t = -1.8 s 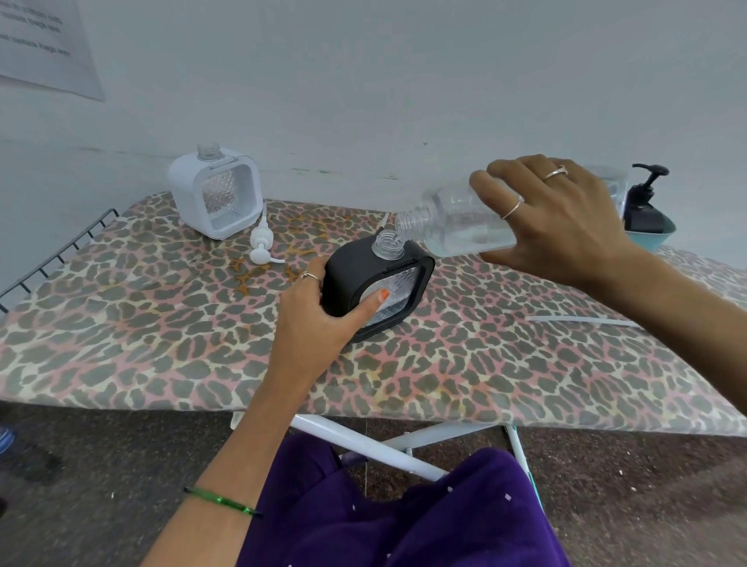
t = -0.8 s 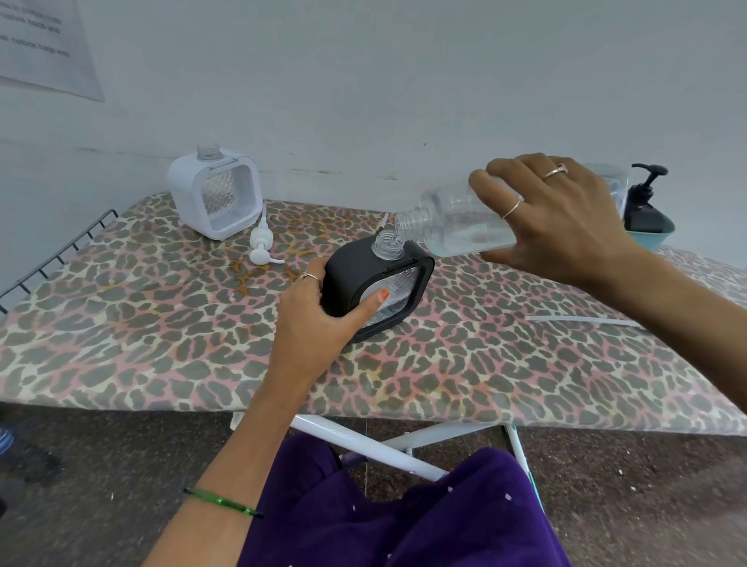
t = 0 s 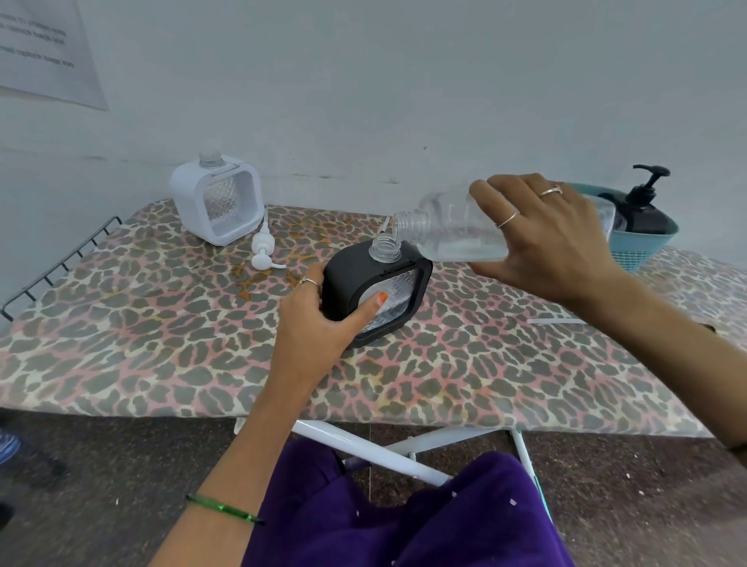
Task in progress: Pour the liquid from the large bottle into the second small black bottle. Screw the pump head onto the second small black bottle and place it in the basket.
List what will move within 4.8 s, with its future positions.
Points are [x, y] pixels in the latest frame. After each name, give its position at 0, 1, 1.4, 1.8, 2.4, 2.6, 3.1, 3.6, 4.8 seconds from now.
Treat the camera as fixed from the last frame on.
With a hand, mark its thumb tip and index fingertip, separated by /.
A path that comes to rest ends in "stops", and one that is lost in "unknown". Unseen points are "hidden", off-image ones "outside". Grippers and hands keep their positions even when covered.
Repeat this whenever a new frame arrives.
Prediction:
large clear plastic bottle: [496, 226] [540, 249] [539, 251] [534, 238] [530, 232] stops
black pump head: hidden hidden hidden hidden hidden hidden hidden [418, 166] [387, 218]
right hand: [474, 257]/[481, 185] [505, 237]/[558, 221] [503, 243]/[563, 223] [499, 227]/[563, 209] [530, 213]/[601, 180] [440, 231]/[428, 216] [376, 259]/[380, 265] [413, 178]/[417, 156] [376, 235]/[381, 221]

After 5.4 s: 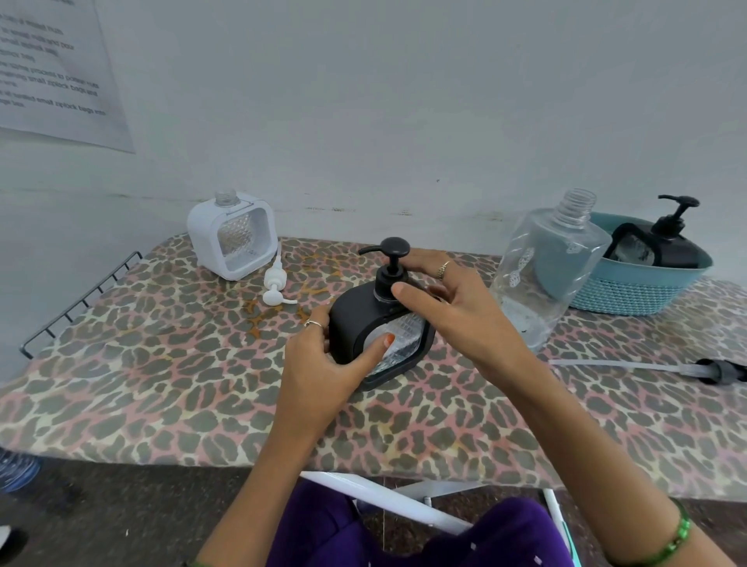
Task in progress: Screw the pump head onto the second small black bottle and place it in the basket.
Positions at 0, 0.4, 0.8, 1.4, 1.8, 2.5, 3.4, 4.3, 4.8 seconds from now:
small black square bottle: [381, 332] [380, 333] [381, 333] [381, 334] [381, 333] [381, 334] [382, 334] [432, 322] [679, 116]
black pump head: [391, 267] [392, 265] [394, 266] [392, 266] [388, 262] [387, 258] [397, 263] [446, 260] outside
left hand: [391, 339]/[366, 306] [392, 338]/[367, 305] [391, 337]/[368, 303] [391, 339]/[366, 304] [391, 340]/[367, 302] [397, 336]/[364, 306] [395, 338]/[360, 318] [421, 370]/[396, 332] [412, 369]/[387, 322]
right hand: [392, 284]/[385, 260] [390, 276]/[383, 256] [389, 273]/[390, 251] [392, 277]/[385, 256] [382, 279]/[391, 264] [370, 283]/[413, 290] [381, 289]/[385, 251] [434, 325]/[451, 286] [724, 89]/outside

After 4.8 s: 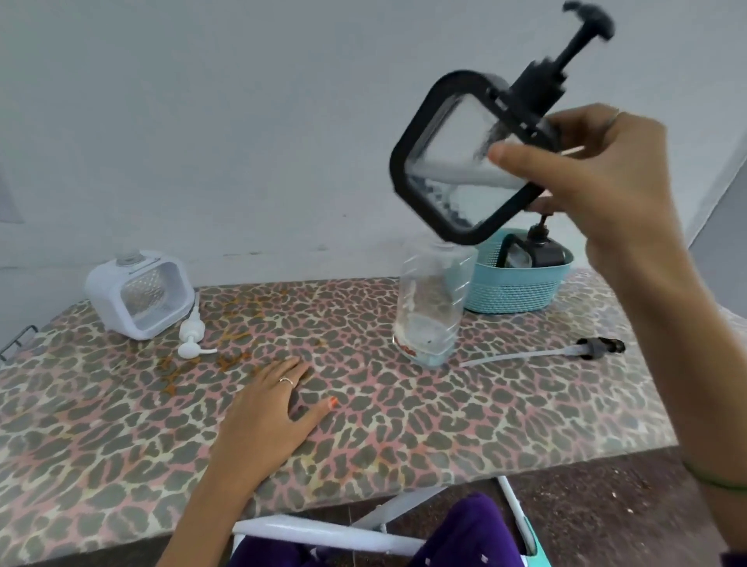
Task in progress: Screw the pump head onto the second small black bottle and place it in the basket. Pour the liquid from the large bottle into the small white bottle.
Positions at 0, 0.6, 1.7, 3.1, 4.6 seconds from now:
small black square bottle: [473, 158] [508, 219] [506, 252] hidden hidden
black pump head: [563, 61] [526, 169] [520, 228] hidden hidden
left hand: [332, 395]/[309, 353] [335, 397]/[311, 355] [336, 393]/[314, 352] [328, 389]/[302, 354] [302, 375]/[290, 390]
right hand: [489, 140]/[524, 130] [506, 211]/[533, 210] [502, 258]/[549, 247] [459, 208]/[458, 208] [168, 292]/[155, 247]

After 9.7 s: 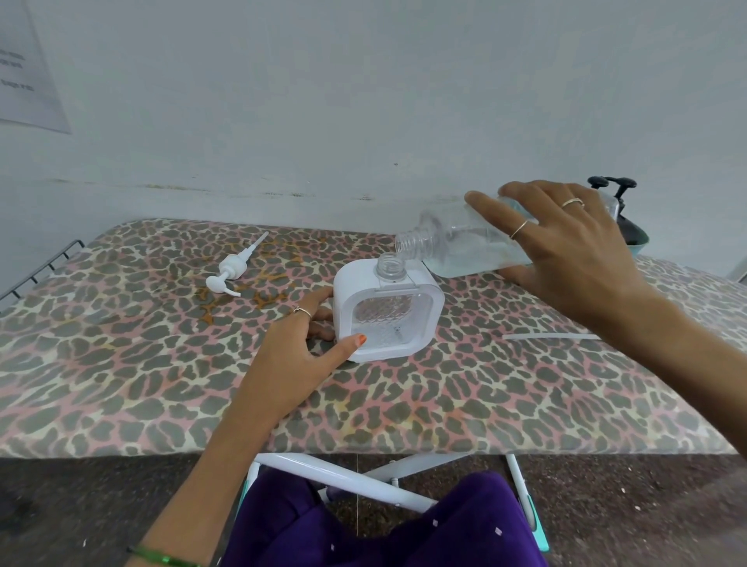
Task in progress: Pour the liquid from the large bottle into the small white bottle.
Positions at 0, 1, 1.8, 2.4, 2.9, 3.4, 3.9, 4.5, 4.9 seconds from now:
large clear plastic bottle: [493, 235] [494, 230] [495, 230] [497, 228] [496, 225] [496, 222] stops
right hand: [504, 264]/[482, 192] [506, 252]/[481, 188] [512, 245]/[483, 185] [515, 239]/[481, 184] [516, 241]/[479, 184] [514, 240]/[478, 183] [513, 238]/[477, 181] [517, 234]/[477, 180] [519, 228]/[475, 180]

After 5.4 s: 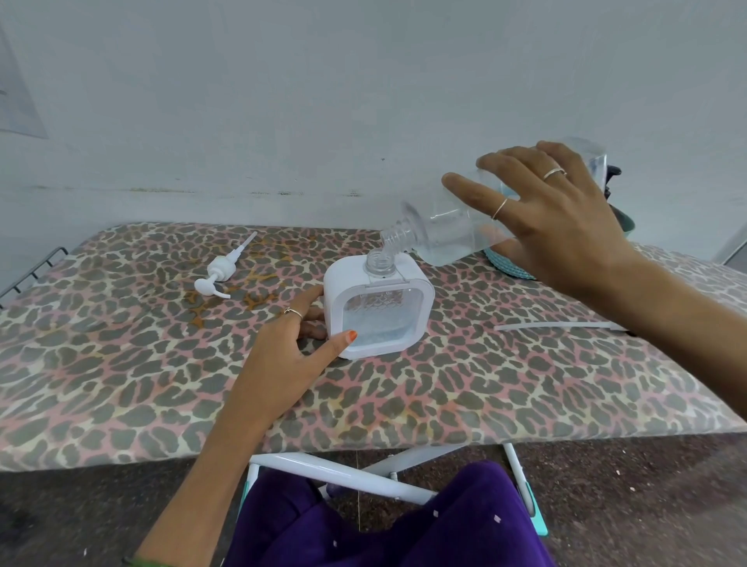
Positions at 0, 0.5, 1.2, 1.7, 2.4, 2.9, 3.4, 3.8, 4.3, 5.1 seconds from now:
large clear plastic bottle: [484, 206] [486, 200] [487, 191] [487, 181] [487, 171] [487, 163] [483, 154] [481, 149] [475, 135] [463, 122]
right hand: [509, 221]/[458, 170] [512, 208]/[457, 167] [503, 195]/[453, 163] [502, 191]/[446, 159] [496, 181]/[438, 152] [493, 171]/[429, 152] [501, 158]/[426, 150] [501, 155]/[420, 147] [484, 138]/[418, 151] [472, 126]/[410, 151]

